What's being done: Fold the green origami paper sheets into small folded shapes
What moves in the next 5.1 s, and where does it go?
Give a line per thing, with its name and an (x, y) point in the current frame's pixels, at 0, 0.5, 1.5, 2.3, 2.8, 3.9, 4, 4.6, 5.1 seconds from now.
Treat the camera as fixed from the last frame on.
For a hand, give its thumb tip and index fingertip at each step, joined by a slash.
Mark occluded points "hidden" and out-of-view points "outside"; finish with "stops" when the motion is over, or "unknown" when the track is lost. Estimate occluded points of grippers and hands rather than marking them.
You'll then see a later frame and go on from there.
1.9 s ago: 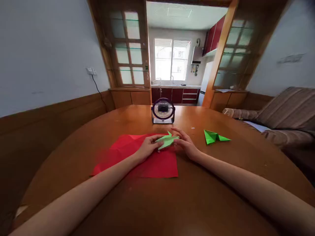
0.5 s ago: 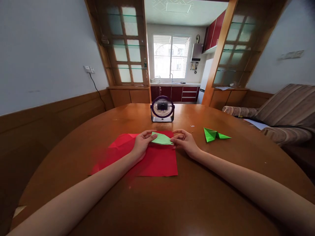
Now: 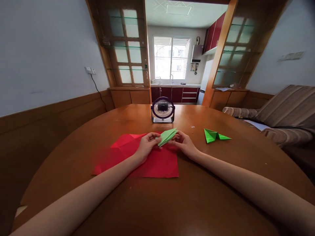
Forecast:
pale green origami paper: (167, 136) (170, 135) (167, 138) (170, 138) (171, 137) (161, 136) (157, 138) (162, 152) (172, 151)
left hand: (163, 139)/(160, 137) (166, 142)/(164, 137) (165, 140)/(164, 137) (165, 139)/(168, 133) (165, 140)/(166, 132) (156, 134)/(153, 132) (156, 134)/(154, 131) (168, 142)/(163, 139) (170, 143)/(168, 147)
right hand: (169, 143)/(170, 135) (170, 142)/(170, 138) (174, 136)/(171, 138) (175, 135)/(174, 137) (172, 140)/(174, 139) (172, 139)/(176, 134) (171, 142)/(173, 138) (170, 143)/(166, 142) (170, 142)/(166, 137)

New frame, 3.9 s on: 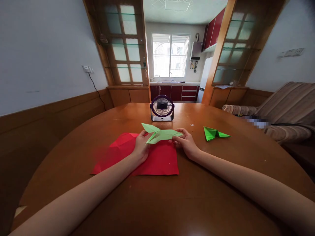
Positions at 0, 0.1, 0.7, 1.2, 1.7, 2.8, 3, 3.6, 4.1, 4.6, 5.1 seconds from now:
pale green origami paper: (160, 134) (157, 137) (162, 150) (172, 149) (168, 145) (163, 147) (161, 148) (162, 150) (163, 141) (164, 144) (166, 146)
left hand: (155, 132)/(152, 131) (155, 133)/(153, 130) (167, 140)/(163, 138) (169, 141)/(168, 145) (168, 142)/(167, 140) (167, 141)/(163, 138) (166, 138)/(164, 139) (162, 136)/(156, 135) (166, 145)/(162, 126) (164, 139)/(161, 133) (167, 142)/(161, 139)
right hand: (172, 138)/(176, 132) (170, 140)/(173, 136) (170, 142)/(166, 141) (170, 140)/(165, 135) (170, 141)/(170, 132) (169, 140)/(169, 133) (167, 143)/(167, 139) (167, 141)/(172, 141) (167, 146)/(166, 133) (168, 141)/(171, 140) (172, 142)/(173, 136)

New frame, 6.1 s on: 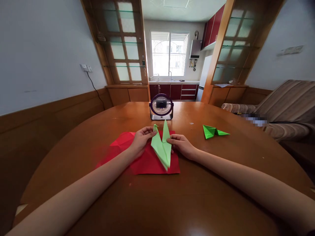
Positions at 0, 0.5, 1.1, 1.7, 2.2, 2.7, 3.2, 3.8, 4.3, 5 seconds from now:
pale green origami paper: (162, 147) (163, 145) (163, 145) (167, 139) (158, 139) (155, 136) (158, 138) (169, 134) (166, 142) (166, 143)
left hand: (158, 132)/(154, 130) (163, 140)/(165, 137) (164, 142)/(164, 139) (164, 139)/(164, 133) (154, 130)/(154, 124) (151, 126)/(151, 126) unknown
right hand: (167, 141)/(166, 143) (169, 137)/(171, 137) (167, 146)/(167, 145) (173, 136)/(175, 141) (171, 142)/(174, 146) (172, 137)/(169, 130) (168, 141)/(166, 141) (176, 125)/(174, 127) (170, 135)/(169, 135) (169, 135)/(168, 134)

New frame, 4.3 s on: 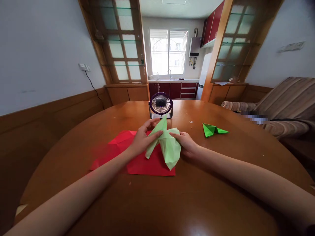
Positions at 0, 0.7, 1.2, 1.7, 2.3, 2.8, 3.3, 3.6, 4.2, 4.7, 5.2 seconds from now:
pale green origami paper: (165, 141) (165, 142) (170, 137) (171, 132) (168, 132) (166, 129) (158, 136) (146, 144) (146, 150) stops
left hand: (162, 131)/(160, 122) (161, 133)/(161, 126) (162, 139)/(160, 138) (149, 120)/(158, 124) (146, 123)/(150, 118) (147, 120)/(152, 121) (144, 125)/(141, 127) (131, 131)/(129, 129) (150, 141)/(148, 134) (142, 135)/(133, 129) (147, 136)/(148, 130)
right hand: (169, 134)/(168, 134) (168, 134)/(167, 133) (174, 129)/(170, 129) (176, 122)/(174, 122) (177, 126)/(177, 119) (179, 125)/(182, 112) (173, 128)/(174, 118) (158, 135)/(160, 120) (155, 142)/(154, 132) stops

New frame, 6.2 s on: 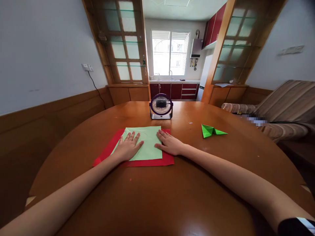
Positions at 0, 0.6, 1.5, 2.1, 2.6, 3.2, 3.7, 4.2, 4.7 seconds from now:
pale green origami paper: (142, 143) (143, 144) (148, 141) (135, 136) (129, 137) stops
bright green origami paper: (211, 131) (209, 131) (181, 143) (172, 135) (172, 120) (164, 133) stops
red paper sheet: (112, 144) (112, 144) (117, 145) (106, 140) stops
left hand: (143, 143)/(139, 134) (146, 144)/(144, 135) (163, 162)/(168, 151) (149, 142)/(153, 138) (167, 129)/(166, 133) (159, 125)/(159, 126) (162, 125)/(161, 128) (158, 120)/(157, 130) (167, 130)/(159, 122)
right hand: (154, 145)/(157, 133) (203, 128)/(203, 124) (181, 137)/(178, 138) (174, 140)/(166, 128) (175, 122)/(168, 128) (167, 135)/(166, 133) (164, 142)/(173, 140) (163, 148)/(166, 145) (168, 123)/(165, 127)

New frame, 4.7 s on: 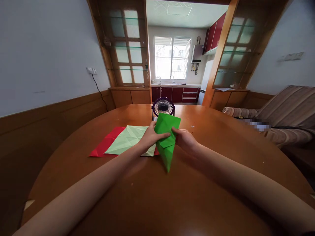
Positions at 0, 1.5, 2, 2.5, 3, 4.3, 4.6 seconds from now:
bright green origami paper: (167, 137) (165, 133) (164, 136) (159, 134) (166, 134) (132, 141) (132, 143)
left hand: (170, 133)/(162, 125) (150, 126)/(148, 119) (158, 132)/(153, 118) (144, 120)/(143, 120) (152, 128)/(151, 127) (122, 140)/(122, 133) (142, 138)/(141, 133)
right hand: (171, 127)/(168, 131) (175, 125)/(175, 130) (172, 131)/(173, 134) (173, 130)/(171, 133) (177, 129)/(175, 130) (147, 136)/(143, 132) (145, 135)/(144, 131)

